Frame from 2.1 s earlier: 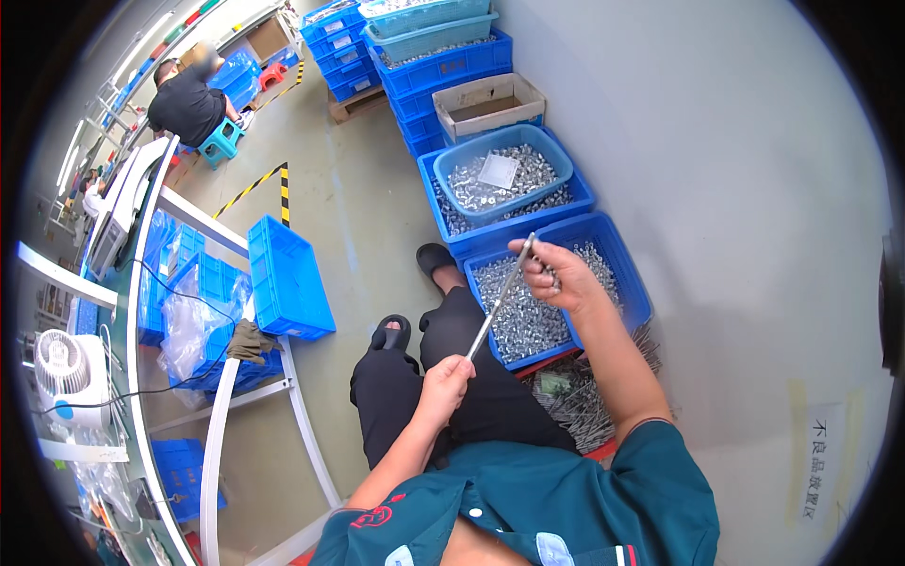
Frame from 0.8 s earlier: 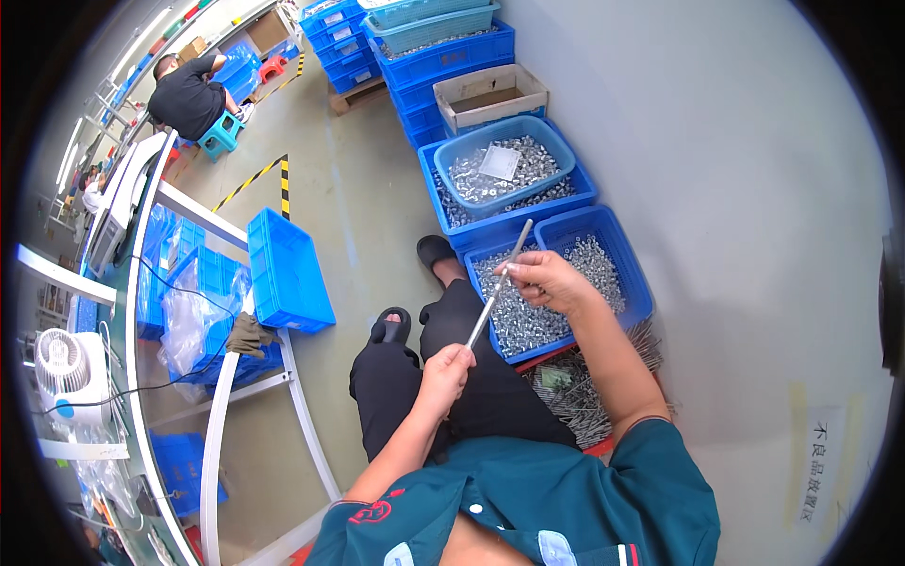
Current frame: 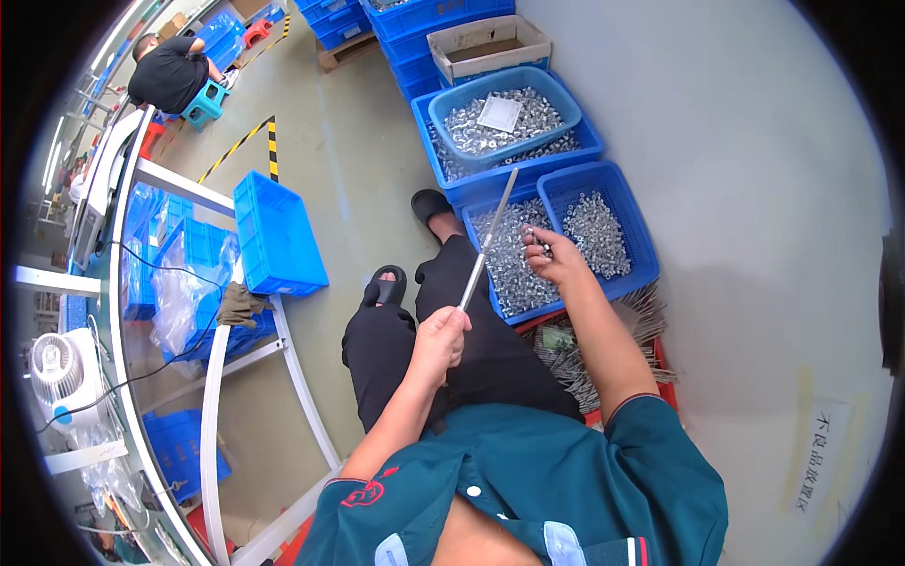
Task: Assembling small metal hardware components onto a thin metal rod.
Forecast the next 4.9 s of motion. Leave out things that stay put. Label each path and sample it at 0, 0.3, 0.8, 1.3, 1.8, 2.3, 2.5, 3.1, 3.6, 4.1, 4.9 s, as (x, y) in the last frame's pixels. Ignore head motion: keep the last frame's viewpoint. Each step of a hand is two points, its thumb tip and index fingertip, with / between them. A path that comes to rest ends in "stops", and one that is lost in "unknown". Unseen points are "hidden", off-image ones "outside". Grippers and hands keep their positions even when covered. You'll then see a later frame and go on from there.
thin metal rod: (486, 246) (498, 258) (504, 264) (503, 259) (507, 245) (496, 253) (493, 256) (500, 269) (490, 254) (501, 266) (506, 269)
handful of small metal nuts: (543, 248) (556, 227) (563, 212) (567, 205) (551, 227) (549, 244) (556, 233) (564, 218) (541, 248) (559, 217) (565, 220)
right hand: (535, 228)/(527, 229) (553, 204)/(541, 207) (554, 187)/(547, 194) (554, 181)/(547, 189) (539, 197)/(523, 201) (539, 227)/(523, 225) (550, 210)/(540, 212) (548, 192)/(538, 202) (532, 228)/(521, 236) (561, 182)/(548, 195) (552, 185)/(546, 205)

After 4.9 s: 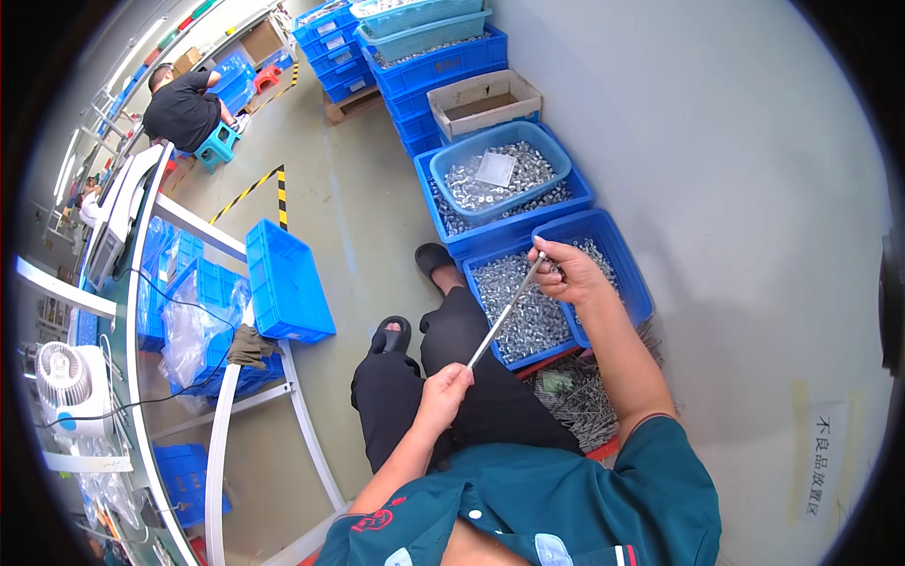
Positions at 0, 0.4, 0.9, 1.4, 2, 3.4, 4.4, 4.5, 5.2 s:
handful of small metal nuts: (554, 269) (523, 302) (552, 274) (553, 264) (533, 310) (527, 293) (555, 267) (554, 263) (543, 298)
right hand: (542, 237)/(537, 256) (511, 289)/(504, 295) (550, 253)/(541, 259) (548, 236)/(536, 252) (520, 295)/(512, 299) (514, 267)/(511, 277) (550, 240)/(544, 251) (544, 244)/(542, 250) (534, 281)/(520, 280)

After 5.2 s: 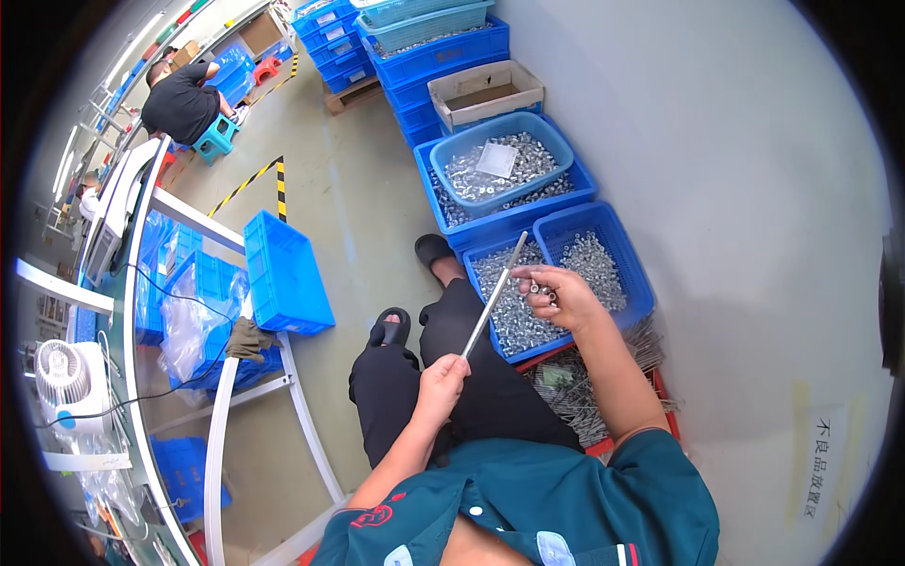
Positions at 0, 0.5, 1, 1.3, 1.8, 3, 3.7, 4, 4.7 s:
handful of small metal nuts: (544, 291) (554, 259) (554, 252) (555, 260) (539, 300) (550, 257) (555, 256) (557, 256) (547, 285)
right hand: (535, 273)/(520, 273) (559, 225)/(546, 241) (543, 225)/(539, 247) (546, 230)/(538, 256) (527, 278)/(520, 283) (546, 227)/(538, 238) (547, 234)/(537, 237) (541, 239)/(538, 241) (536, 270)/(525, 261)

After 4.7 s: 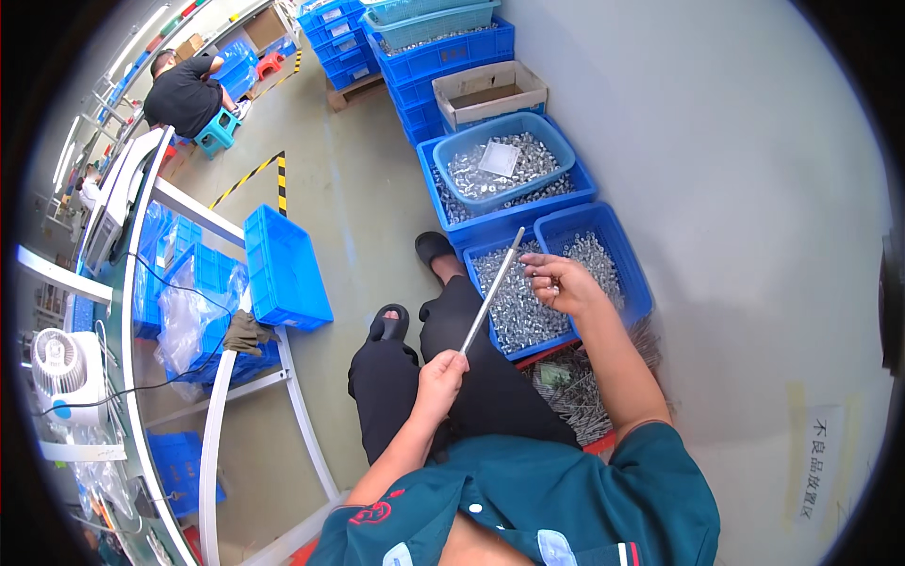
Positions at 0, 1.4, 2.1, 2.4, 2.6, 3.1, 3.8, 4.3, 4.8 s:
thin metal rod: (489, 297) (496, 301) (499, 301) (498, 303) (494, 301) (495, 298) (497, 304) (497, 302) (517, 273)
handful of small metal nuts: (547, 283) (541, 276) (548, 248) (548, 258) (539, 273) (536, 298) (544, 244) hidden hidden
left hand: (462, 357)/(466, 370) (465, 359)/(469, 372) (466, 360)/(469, 373) (468, 360)/(470, 373) (465, 359)/(468, 372) (464, 355)/(468, 370) (466, 360)/(469, 374) (466, 360)/(470, 373) (484, 324)/(490, 346)
right hand: (537, 268)/(526, 259) (527, 249)/(521, 258) (552, 225)/(537, 236) (540, 228)/(527, 243) (529, 245)/(509, 250) (529, 283)/(524, 285) (550, 227)/(539, 235) (534, 238)/(523, 242) (524, 318)/(510, 317)

